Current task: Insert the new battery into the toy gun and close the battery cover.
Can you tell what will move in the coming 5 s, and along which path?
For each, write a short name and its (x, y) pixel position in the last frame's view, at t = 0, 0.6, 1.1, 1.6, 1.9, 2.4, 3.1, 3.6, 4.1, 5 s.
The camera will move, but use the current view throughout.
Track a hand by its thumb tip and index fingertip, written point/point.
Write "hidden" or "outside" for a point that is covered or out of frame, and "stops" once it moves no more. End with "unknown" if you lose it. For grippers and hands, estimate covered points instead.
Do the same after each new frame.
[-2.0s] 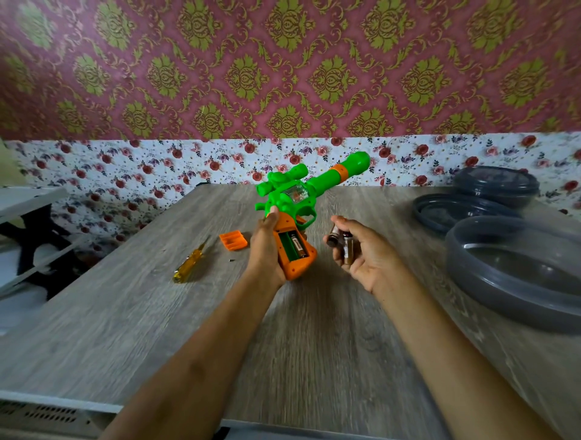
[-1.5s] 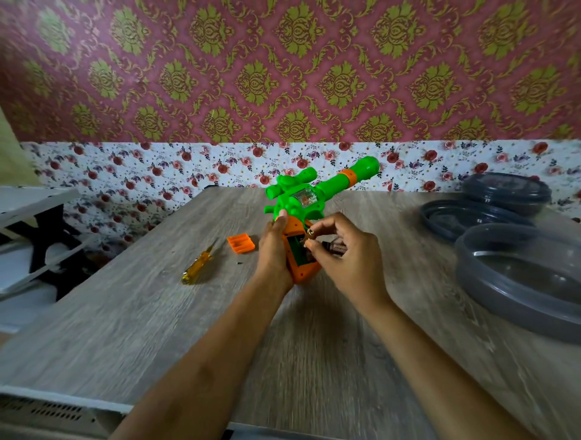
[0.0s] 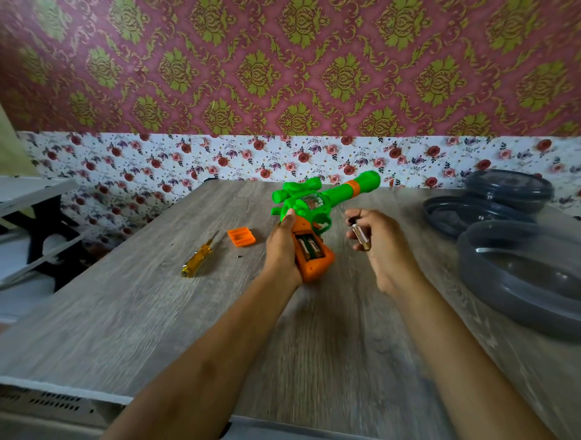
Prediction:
green and orange toy gun: (314, 206) (312, 206) (315, 206) (310, 213) (312, 218) (317, 218) (315, 218) (321, 214) (316, 212) (336, 210)
AA battery: (360, 234) (327, 236) (330, 226) (334, 216) (321, 227) (314, 238) (314, 246) (318, 254) (317, 248) (317, 248)
left hand: (296, 211)/(305, 222) (294, 209)/(310, 221) (294, 217)/(321, 221) (293, 219)/(315, 218) (303, 225)/(319, 226) (300, 224)/(315, 229) (299, 226)/(311, 235) (306, 222)/(313, 236) (301, 219)/(317, 224) (252, 230)/(250, 227)
right hand: (356, 220)/(342, 215) (326, 232)/(307, 233) (319, 229)/(302, 217) (333, 210)/(329, 197) (316, 226)/(318, 208) (314, 233)/(313, 227) (315, 244)/(312, 244) (319, 261)/(321, 251) (318, 249)/(321, 245) (324, 253)/(321, 249)

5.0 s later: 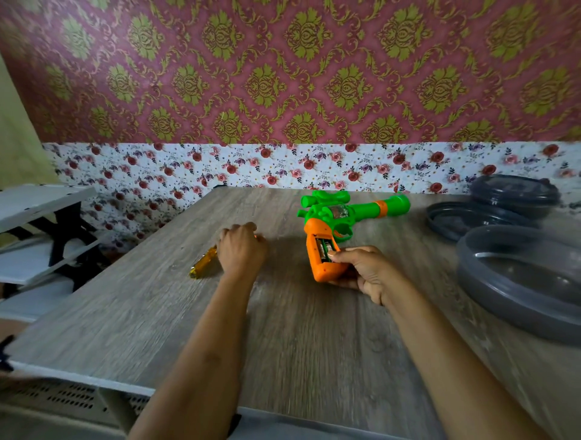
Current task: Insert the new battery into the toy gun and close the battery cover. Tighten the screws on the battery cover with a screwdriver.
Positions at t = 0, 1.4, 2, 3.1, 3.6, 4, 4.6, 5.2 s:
orange battery cover: hidden (311, 246) (314, 253) (325, 256) (328, 256) (328, 252) (326, 257) (326, 257)
left hand: (257, 235)/(255, 232) (299, 231)/(318, 233) (311, 244)/(315, 234) (326, 245)/(316, 238) (331, 244)/(326, 247) (325, 244)/(325, 244) (248, 230)/(258, 228) (235, 248)/(237, 249)
right hand: (325, 256)/(322, 253) (325, 254)/(329, 252) (326, 252)/(331, 254) (337, 247)/(333, 249) (334, 247)/(330, 250) (334, 251)/(333, 251) (319, 254)/(320, 258) (323, 256)/(322, 253)

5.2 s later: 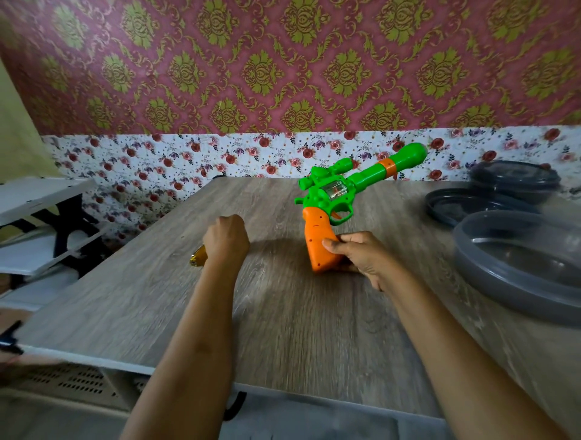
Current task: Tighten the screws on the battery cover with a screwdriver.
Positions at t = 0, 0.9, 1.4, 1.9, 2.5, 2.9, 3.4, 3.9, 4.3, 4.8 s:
green and orange toy gun: (336, 193) (361, 193) (354, 194) (355, 195) (351, 194) (354, 201) (351, 207) (342, 209) stops
small screw: hidden (314, 223) (315, 236) (316, 239) (314, 237) (313, 238) hidden hidden hidden (309, 245)
yellow screwdriver: (199, 256) (199, 256) (199, 256) (199, 256) (199, 256) (199, 256) (199, 256) (209, 243) (263, 184) (276, 204)
left hand: (235, 237)/(237, 237) (308, 234)/(312, 223) (313, 239)/(317, 234) (312, 242)/(318, 237) (313, 235)/(309, 229) (312, 234)/(312, 234) (265, 211)/(261, 214) (200, 250)/(200, 247) (260, 160)/(253, 148) (278, 186)/(270, 167)
right hand: (321, 242)/(320, 240) (331, 242)/(327, 249) (325, 240)/(324, 245) (327, 239)/(325, 240) (324, 240)/(323, 240) (325, 243)/(323, 247) stops

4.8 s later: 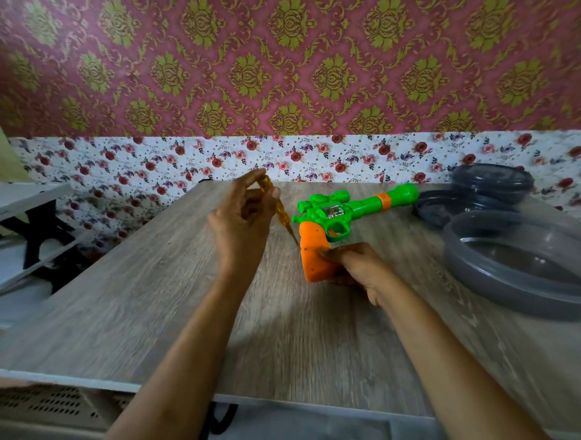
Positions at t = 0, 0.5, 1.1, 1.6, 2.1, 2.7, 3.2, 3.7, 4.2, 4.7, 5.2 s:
green and orange toy gun: (334, 214) (334, 214) (341, 202) stops
yellow screwdriver: (279, 208) (282, 208) (293, 211) (292, 210) (296, 209) (300, 217) (298, 219) (298, 219) (291, 206) (294, 203) (295, 203)
left hand: (274, 189)/(265, 170) (276, 188)/(266, 170) (285, 191)/(276, 170) (284, 192)/(275, 173) (284, 193)/(282, 168) (298, 197)/(280, 180) (298, 197)/(279, 186) (297, 196)/(288, 182) (298, 196)/(283, 183) (294, 196)/(287, 176) (297, 198)/(291, 177)

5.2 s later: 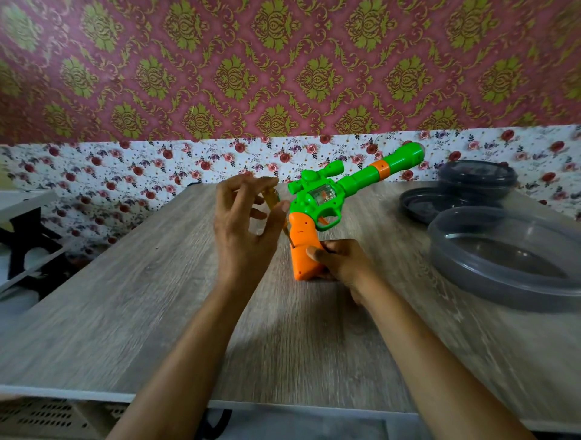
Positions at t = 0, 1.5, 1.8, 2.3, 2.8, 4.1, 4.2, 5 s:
yellow screwdriver: (274, 204) (282, 211) (280, 214) (279, 214) (281, 213) (277, 212) stops
left hand: (280, 200)/(273, 179) (269, 196)/(272, 173) (271, 195)/(264, 177) (268, 196)/(264, 173) (280, 197)/(275, 176) (266, 198)/(263, 172) (270, 197)/(269, 174) (270, 196)/(260, 181)

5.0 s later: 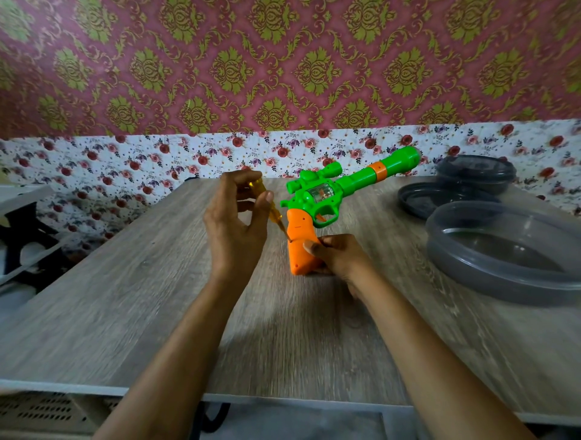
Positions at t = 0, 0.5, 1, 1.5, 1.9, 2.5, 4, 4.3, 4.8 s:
left hand: (266, 190)/(256, 175) (270, 190)/(264, 175) (276, 189)/(269, 169) (271, 188)/(267, 172) (262, 189)/(259, 165) (279, 191)/(267, 165) (263, 190)/(254, 167) (275, 189)/(259, 173) (256, 194)/(255, 169)

